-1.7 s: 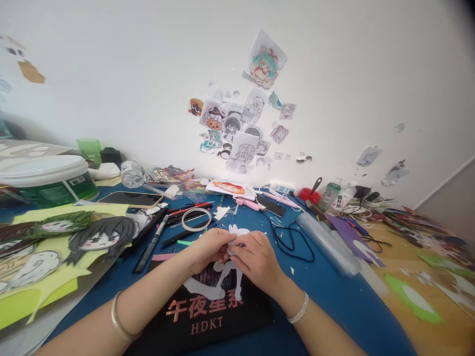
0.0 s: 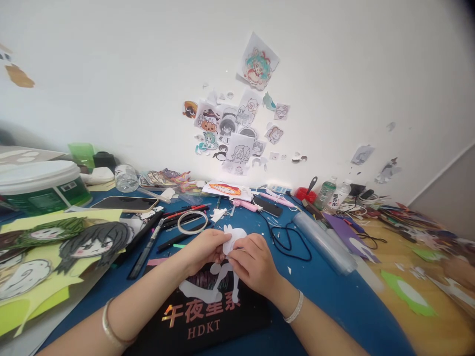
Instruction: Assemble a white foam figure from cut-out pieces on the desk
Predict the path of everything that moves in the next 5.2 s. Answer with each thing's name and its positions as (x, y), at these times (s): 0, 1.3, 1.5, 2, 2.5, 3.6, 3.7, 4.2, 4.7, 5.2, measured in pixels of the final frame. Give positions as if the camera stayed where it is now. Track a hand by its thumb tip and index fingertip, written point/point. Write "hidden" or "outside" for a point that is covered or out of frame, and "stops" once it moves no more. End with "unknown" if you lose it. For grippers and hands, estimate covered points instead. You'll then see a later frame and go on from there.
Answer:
white foam torso piece: (234, 238) (233, 240) (233, 243) (233, 244) (236, 243) (232, 243) (232, 244) (232, 243) (233, 251) (233, 251)
left hand: (237, 233)/(227, 247) (238, 234)/(229, 248) (240, 237)/(232, 252) (240, 238)/(235, 254) (240, 238)/(235, 254) (239, 239)/(229, 252) (239, 239)/(232, 253) (240, 237)/(235, 254) (242, 245)/(232, 261) (242, 247)/(234, 262)
right hand: (232, 258)/(230, 258) (245, 244)/(238, 242) (246, 239)/(240, 238) (244, 240)/(241, 244) (259, 228)/(252, 229) (235, 253)/(230, 246) (238, 249)/(232, 242) (239, 248)/(238, 250) (241, 252)/(243, 256) (239, 253)/(238, 255)

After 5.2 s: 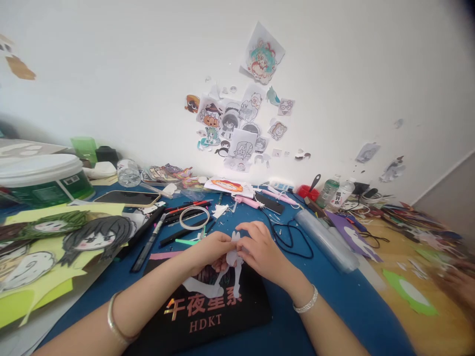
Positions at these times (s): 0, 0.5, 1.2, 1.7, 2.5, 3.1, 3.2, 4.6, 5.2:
white foam torso piece: (235, 247) (235, 244) (232, 235) (232, 234) (236, 246) stops
left hand: (244, 243)/(236, 258) (243, 238)/(236, 252) (237, 230)/(230, 244) (237, 229)/(229, 244) (245, 240)/(237, 255) (245, 241)/(237, 255) (245, 241)/(237, 255) (245, 252)/(237, 262) (246, 250)/(236, 261)
right hand: (241, 249)/(240, 251) (246, 242)/(244, 242) (239, 260)/(240, 255) (247, 250)/(247, 254) (245, 249)/(244, 247) (243, 248)/(239, 235) (242, 249)/(239, 236) (246, 240)/(245, 242) (242, 248)/(246, 248)

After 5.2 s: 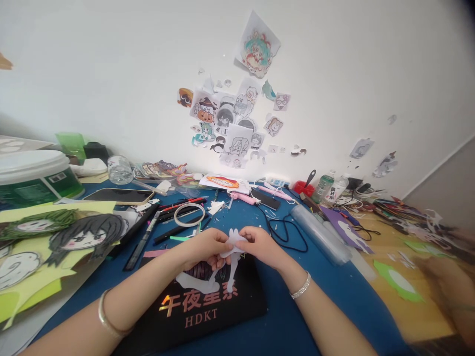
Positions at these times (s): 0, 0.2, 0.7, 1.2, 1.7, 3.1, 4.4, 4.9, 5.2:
white foam torso piece: (235, 242) (234, 241) (234, 238) (234, 235) (221, 213) stops
left hand: (241, 246)/(231, 257) (240, 244)/(231, 255) (238, 234)/(235, 250) (238, 235)/(229, 248) (224, 217)/(218, 230) stops
right hand: (237, 244)/(241, 244) (236, 244)/(242, 246) (236, 240)/(240, 245) (236, 235)/(239, 239) (217, 279)/(215, 270) (220, 271)/(222, 259) (208, 276)/(211, 277) (243, 231)/(241, 237) (240, 248)/(230, 247)

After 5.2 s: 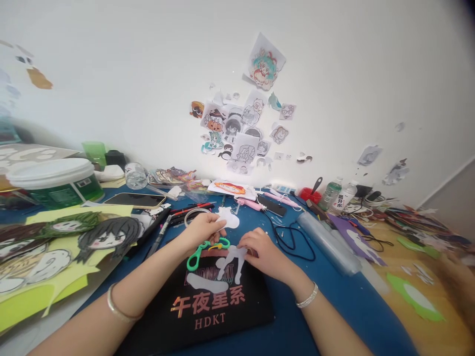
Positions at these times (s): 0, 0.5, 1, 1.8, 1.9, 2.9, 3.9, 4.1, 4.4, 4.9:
white foam torso piece: (228, 219) (228, 218) (228, 218) (236, 225) (236, 225) (238, 241) (230, 219) stops
long white foam limb piece: (206, 284) (206, 284) (207, 287) (252, 226) (253, 226) (251, 231) (252, 229) (244, 242) (244, 243) (247, 236)
left hand: (230, 221)/(224, 233) (229, 221)/(224, 233) (230, 221)/(223, 234) (236, 226)/(229, 240) (236, 226)/(230, 240) (240, 241)/(230, 255) (233, 223)/(224, 235) (229, 217)/(223, 229) (230, 219)/(224, 232) (231, 220)/(224, 232)
right hand: (247, 253)/(238, 252) (226, 276)/(229, 268) (219, 290)/(223, 283) (243, 234)/(247, 242) (244, 233)/(248, 243) (243, 236)/(243, 248) (252, 231)/(254, 239) (244, 245)/(247, 249) (243, 245)/(244, 244) (248, 236)/(248, 238)

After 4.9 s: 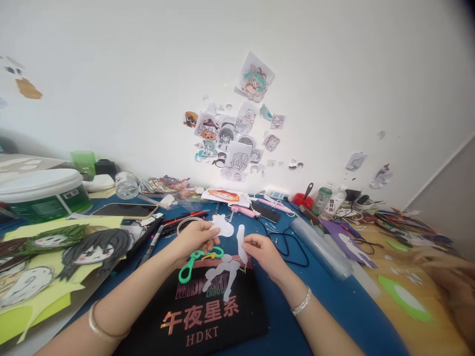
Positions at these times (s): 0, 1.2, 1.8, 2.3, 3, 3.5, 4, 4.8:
white foam torso piece: (223, 226) (226, 236) (227, 236) (229, 238) (229, 240) (232, 249) (233, 255) (236, 255)
long white foam limb piece: (241, 244) (231, 265) (231, 267) (241, 249) (243, 244) (238, 262) (236, 264) (238, 250)
left hand: (224, 228)/(218, 241) (226, 237)/(220, 249) (228, 237)/(220, 253) (230, 240)/(221, 253) (231, 242)/(220, 255) (237, 253)/(225, 265) (235, 261)/(226, 272) (238, 256)/(227, 270)
right hand: (242, 244)/(242, 246) (238, 262)/(230, 266) (241, 259)/(229, 266) (244, 244)/(239, 245) (247, 238)/(244, 238) (238, 250)/(238, 251) (236, 254)/(238, 257) (245, 242)/(242, 239)

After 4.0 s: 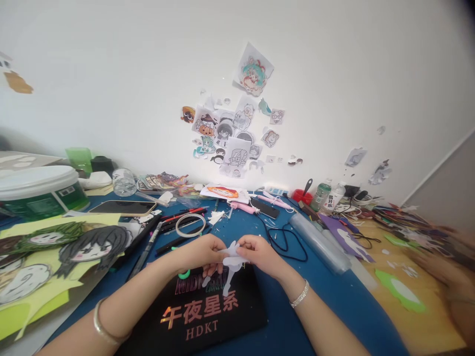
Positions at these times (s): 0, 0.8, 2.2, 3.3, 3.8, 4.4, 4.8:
long white foam limb piece: (235, 260) (237, 246) (235, 251) (235, 250) (235, 248) (235, 243) (249, 232)
left hand: (234, 257)/(225, 268) (236, 252)/(225, 266) (236, 250)/(225, 261) stops
right hand: (235, 250)/(237, 253) (244, 238)/(241, 236) (236, 245)/(235, 247) (239, 243)/(233, 243) (239, 245)/(236, 242) (243, 241)/(242, 245) (249, 233)/(251, 237)

